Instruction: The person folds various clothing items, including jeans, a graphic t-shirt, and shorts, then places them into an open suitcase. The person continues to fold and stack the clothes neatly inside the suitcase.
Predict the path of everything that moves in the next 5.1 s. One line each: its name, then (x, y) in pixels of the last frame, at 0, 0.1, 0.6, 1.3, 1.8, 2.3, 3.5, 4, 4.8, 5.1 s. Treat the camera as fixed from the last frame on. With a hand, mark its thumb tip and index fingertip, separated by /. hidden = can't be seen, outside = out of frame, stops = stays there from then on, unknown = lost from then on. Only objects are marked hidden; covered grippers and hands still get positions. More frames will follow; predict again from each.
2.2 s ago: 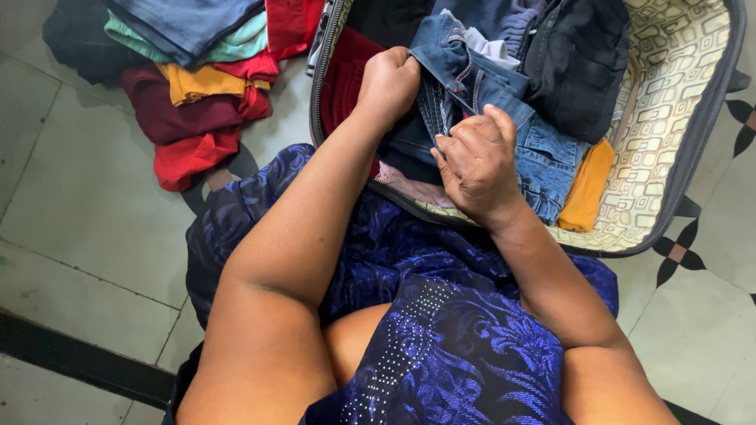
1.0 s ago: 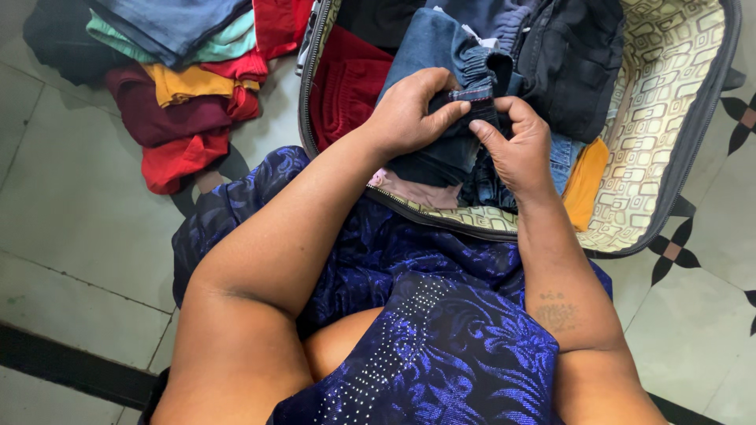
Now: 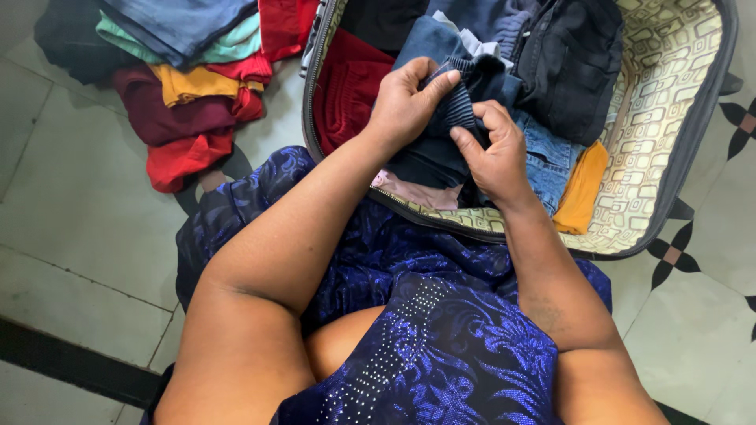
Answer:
dark blue denim jeans: (451, 104) (451, 104) (439, 96) (448, 96) (425, 95) (435, 98) (502, 98) (509, 94) stops
left hand: (455, 75)/(446, 84) (449, 59)/(439, 74) (398, 29)/(406, 52) (477, 154)/(460, 68) (366, 12)/outside (388, 28)/(381, 14) (416, 95)/(399, 27) (420, 87)/(416, 33) (437, 79)/(430, 41) (452, 82)/(441, 47)
right hand: (453, 130)/(461, 114) (457, 133)/(469, 88) (486, 105)/(502, 85) (496, 109)/(499, 88) (511, 117)/(518, 113) (475, 132)/(478, 124) (588, 122)/(595, 131) (591, 111)/(597, 98) (578, 99)/(570, 96) (522, 111)/(524, 97)

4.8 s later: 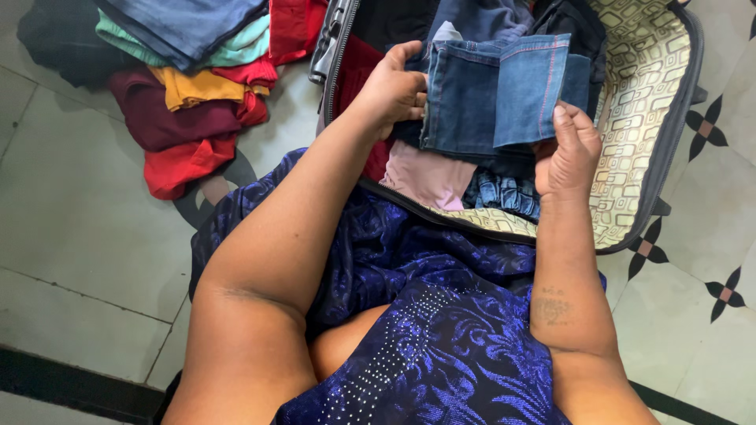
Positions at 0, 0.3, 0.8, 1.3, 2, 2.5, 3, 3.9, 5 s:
dark blue denim jeans: (496, 98) (496, 99) (504, 97) (497, 96) (494, 97) (492, 99) (492, 94) (500, 103) (548, 108)
left hand: (428, 84)/(421, 47) (443, 87)/(432, 53) (457, 105)/(450, 64) (448, 105)/(448, 65) (448, 95)/(447, 64) (428, 93)/(432, 84) (462, 107)/(443, 101) (439, 90)/(421, 61) (422, 56)/(403, 30)
right hand: (561, 110)/(553, 107) (510, 119)/(511, 106) (454, 133)/(467, 112) (477, 121)/(480, 119) (485, 126)/(492, 130) (476, 127)/(505, 105) (462, 130)/(491, 100) (561, 115)/(586, 91) (745, 139)/(717, 104)

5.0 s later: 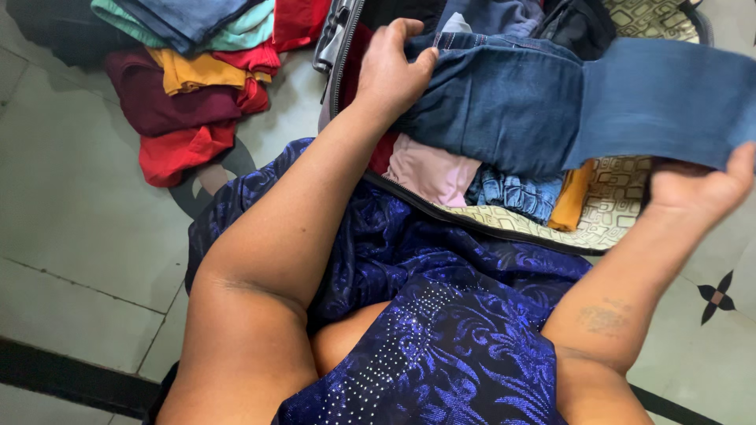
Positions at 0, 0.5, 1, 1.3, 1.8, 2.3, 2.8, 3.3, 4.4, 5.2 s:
dark blue denim jeans: (555, 106) (566, 114) (558, 109) (498, 97) (503, 102) (506, 100) (514, 106) (529, 111) (497, 122) (467, 128)
left hand: (432, 50)/(415, 23) (430, 38)/(400, 17) (401, 14)/(403, 20) (399, 16)/(410, 23) (417, 34)/(390, 33) (432, 63)/(389, 34) (440, 85)/(405, 43) (445, 77)/(421, 52) (472, 86)/(478, 75) (451, 109)/(425, 64)
right hand: (751, 144)/(724, 108) outside/(749, 144) (743, 139)/(734, 100) (502, 107)/(514, 85) (421, 163)/(452, 99) (574, 115)/(636, 93) (588, 129)/(594, 121) (610, 138)/(612, 124) (505, 136)/(525, 92) (464, 132)/(485, 90)

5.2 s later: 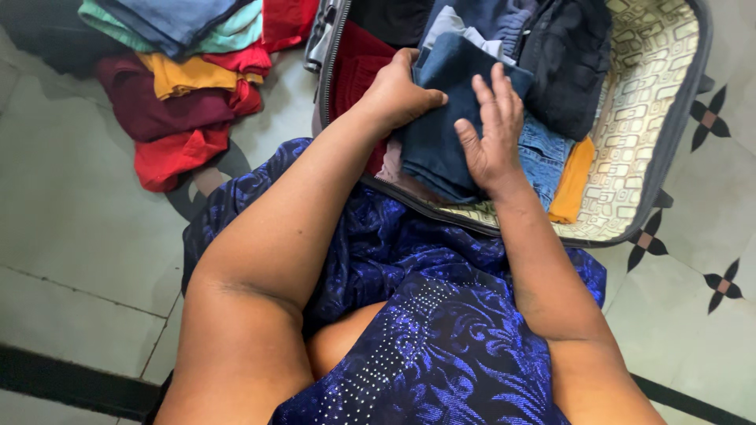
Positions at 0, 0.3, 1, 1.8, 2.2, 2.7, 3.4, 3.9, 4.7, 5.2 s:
dark blue denim jeans: (461, 118) (484, 108) (478, 99) (465, 96) (466, 97) (462, 97) (473, 98) (464, 81) (462, 87) (470, 96)
left hand: (444, 99)/(415, 51) (460, 88)/(445, 27) (466, 82)/(448, 69) (446, 61)/(417, 61) (429, 59)/(412, 55) (430, 55)/(411, 55) (432, 56)/(414, 56) (445, 59)/(427, 50) (447, 49)/(456, 42) (451, 67)/(445, 63)
right hand: (457, 123)/(479, 77) (549, 99)/(582, 65) (468, 129)/(544, 72) (448, 131)/(458, 54) (429, 187)/(446, 128) (498, 122)/(514, 102) (476, 141)/(507, 106) (440, 160)/(456, 102) (457, 139)/(479, 93) (468, 149)/(506, 105)

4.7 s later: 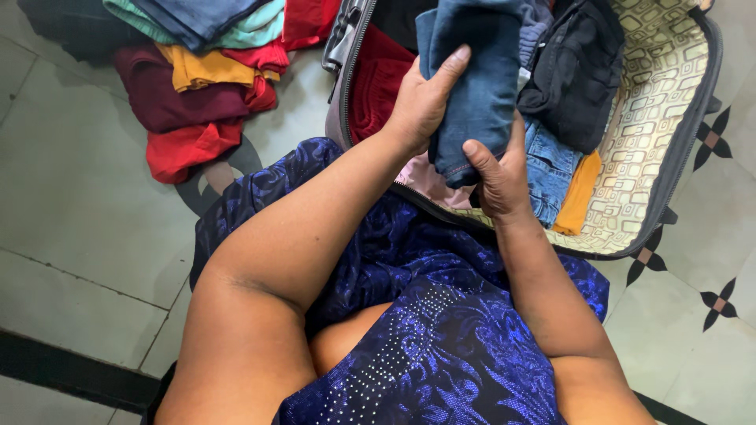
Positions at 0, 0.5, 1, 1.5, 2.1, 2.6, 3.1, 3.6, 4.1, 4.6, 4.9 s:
dark blue denim jeans: (475, 89) (479, 98) (627, 106) (622, 109) (626, 109) (612, 110) (626, 118) (628, 115) (622, 114) (616, 87) (616, 87)
left hand: (463, 51)/(471, 45) (464, 69)/(458, 66) (624, 83)/(583, 70) (612, 91)/(588, 78) (605, 97)/(579, 82) (589, 110)/(579, 82) (613, 116)/(644, 94) (600, 152)/(624, 98) (607, 136)/(630, 90) (581, 93)/(592, 32) (557, 105)/(563, 47)
right hand: (468, 140)/(492, 96) (478, 150)/(518, 109) (617, 140)/(657, 134) (606, 140)/(660, 142) (585, 158)/(629, 134) (576, 157)/(613, 139) (562, 167)/(571, 152) (547, 165)/(576, 158) (540, 167)/(586, 143) (543, 165)/(576, 151) (533, 164)/(567, 147)

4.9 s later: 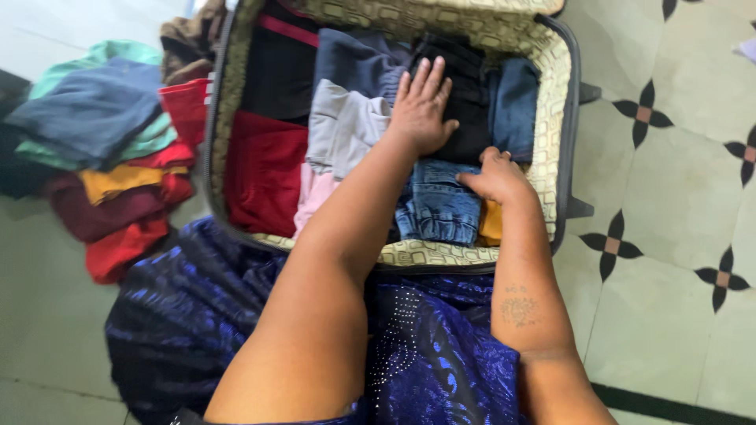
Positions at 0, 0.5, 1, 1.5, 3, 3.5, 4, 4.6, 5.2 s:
slate blue folded garment: (92, 116) (92, 116) (92, 116) (92, 116) (144, 77) (163, 73) (360, 86) (406, 129) (406, 135)
left hand: (457, 126)/(447, 78) (422, 141)/(427, 103) (348, 125)/(341, 88) (193, 102)/(159, 66) (57, 112)/(71, 109) (52, 104)/(73, 84) (273, 115)/(282, 89) (354, 114)/(357, 101) (331, 127)/(333, 120)
right hand: (458, 179)/(489, 157) (466, 156)/(494, 134) (329, 122)/(336, 81) (168, 109)/(135, 73) (124, 111)/(115, 86) (67, 41)/(61, 36) (420, 88)/(422, 65) (457, 147)/(456, 126) (457, 135)/(474, 114)

